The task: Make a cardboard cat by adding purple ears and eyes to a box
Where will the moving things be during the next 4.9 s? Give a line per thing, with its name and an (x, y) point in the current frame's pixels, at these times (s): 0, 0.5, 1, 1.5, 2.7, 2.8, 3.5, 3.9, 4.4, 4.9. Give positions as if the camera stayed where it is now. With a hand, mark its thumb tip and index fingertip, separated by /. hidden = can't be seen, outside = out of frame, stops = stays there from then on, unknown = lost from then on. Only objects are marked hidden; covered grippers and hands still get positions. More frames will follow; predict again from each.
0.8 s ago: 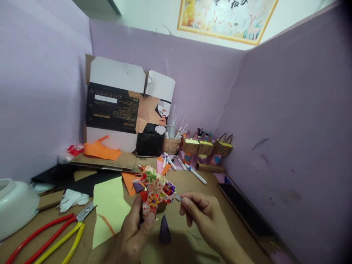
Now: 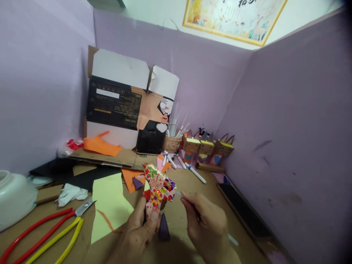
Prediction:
floral hot glue gun: (157, 186) (159, 189) (158, 184) (172, 193) (187, 188) (187, 187) (173, 172) (178, 182) (175, 190) (174, 191)
long translucent glue stick: (205, 217) (181, 197) (181, 193) (223, 226) (249, 203) (247, 201) (213, 158) (224, 166) (230, 174) (230, 180)
purple triangular ear: (137, 183) (137, 183) (137, 183) (137, 183) (130, 178) (128, 177) hidden hidden hidden hidden
small yellow-topped cardboard box: (147, 191) (147, 191) (147, 191) (147, 191) (147, 191) (147, 191) (147, 191) (149, 192) (150, 196) (151, 197)
left hand: (160, 207)/(159, 195) (159, 209)/(158, 191) (161, 204)/(162, 205) (182, 238)/(184, 228) (127, 174)/(128, 170) (126, 172)/(126, 168) (145, 205)/(143, 169) (157, 205)/(155, 178) (154, 207)/(155, 179) (154, 207)/(156, 178)
right hand: (185, 201)/(178, 197) (179, 191)/(177, 204) (186, 199)/(184, 196) (170, 208)/(160, 214) (179, 203)/(182, 211) (179, 201)/(185, 211) (168, 187)/(171, 186) (172, 197)/(172, 195) (173, 207)/(172, 207) (171, 208)/(169, 204)

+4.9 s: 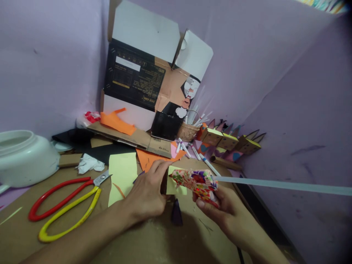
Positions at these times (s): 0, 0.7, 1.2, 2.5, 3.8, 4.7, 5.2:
floral hot glue gun: (197, 182) (197, 182) (199, 182) (207, 167) (195, 170) stops
long translucent glue stick: (284, 185) (282, 189) (285, 190) (241, 184) (232, 184) stops
purple triangular ear: hidden hidden hidden (140, 180) (165, 167) (167, 169) (167, 169)
left hand: (170, 192)/(175, 164) (172, 193)/(175, 164) (170, 192)/(174, 164) (145, 167)/(148, 161) (164, 168)/(163, 170) (166, 170)/(165, 172) (166, 171)/(166, 172)
right hand: (193, 199)/(190, 194) (193, 200)/(190, 195) (195, 200)/(191, 194) (191, 186)/(191, 171) (178, 193)/(183, 174) stops

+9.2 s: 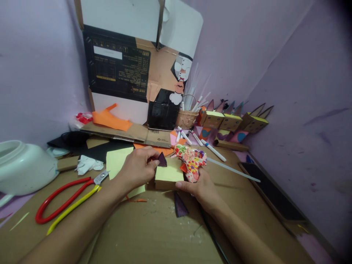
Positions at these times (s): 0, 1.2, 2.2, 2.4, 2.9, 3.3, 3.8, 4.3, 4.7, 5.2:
floral hot glue gun: (191, 159) (191, 159) (194, 158) (200, 159) (218, 151) (223, 153) (232, 153) (225, 157) (211, 160) (209, 160)
long translucent glue stick: (233, 170) (233, 170) (237, 172) (248, 174) (259, 174) (274, 184) (324, 193) (325, 168) (300, 144) (292, 133)
left hand: (155, 161)/(160, 164) (155, 161)/(160, 163) (153, 159)/(156, 154) (163, 176)/(162, 149) (167, 180)/(166, 153) (165, 175)/(159, 150) (181, 205)/(176, 205) (162, 176)/(152, 159) (167, 181)/(165, 154) (167, 181)/(165, 157)
right hand: (175, 183)/(178, 166) (175, 182)/(179, 166) (178, 180)/(183, 166) (180, 180)/(185, 163) (198, 164)/(200, 152) (204, 161)/(208, 161) (219, 160)/(214, 159) (219, 168)/(209, 165) (210, 171)/(206, 175) (209, 174)/(214, 177)

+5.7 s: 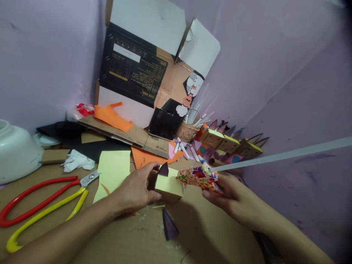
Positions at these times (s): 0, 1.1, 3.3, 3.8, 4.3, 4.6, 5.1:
floral hot glue gun: (201, 177) (203, 180) hidden hidden (222, 184) (218, 184) (217, 185)
long translucent glue stick: (283, 155) (284, 159) (295, 222) (308, 242) (280, 214) (273, 209) (271, 210)
left hand: (161, 197)/(162, 167) (161, 196)/(163, 167) (319, 248)/(312, 227) (273, 232)/(270, 233) outside (165, 214)/(170, 211) (169, 226)/(168, 224)
right hand: (202, 191)/(209, 195) (204, 193)/(215, 200) unknown

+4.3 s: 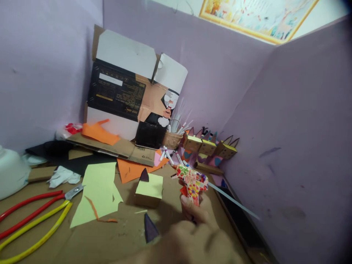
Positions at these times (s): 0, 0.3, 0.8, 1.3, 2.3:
long translucent glue stick: (233, 200) (228, 197) (227, 198) (228, 199) (252, 198)
purple triangular ear: (150, 230) (150, 230) (153, 229) (156, 213) (157, 155)
left hand: (216, 240)/(215, 245) (143, 216)/(151, 214) (148, 227)/(148, 227) (156, 211)/(157, 202) (157, 156)/(156, 160)
right hand: (180, 193)/(177, 182) (178, 197)/(175, 185) (178, 196)/(176, 186) (176, 202)/(177, 190) (186, 189)/(181, 182)

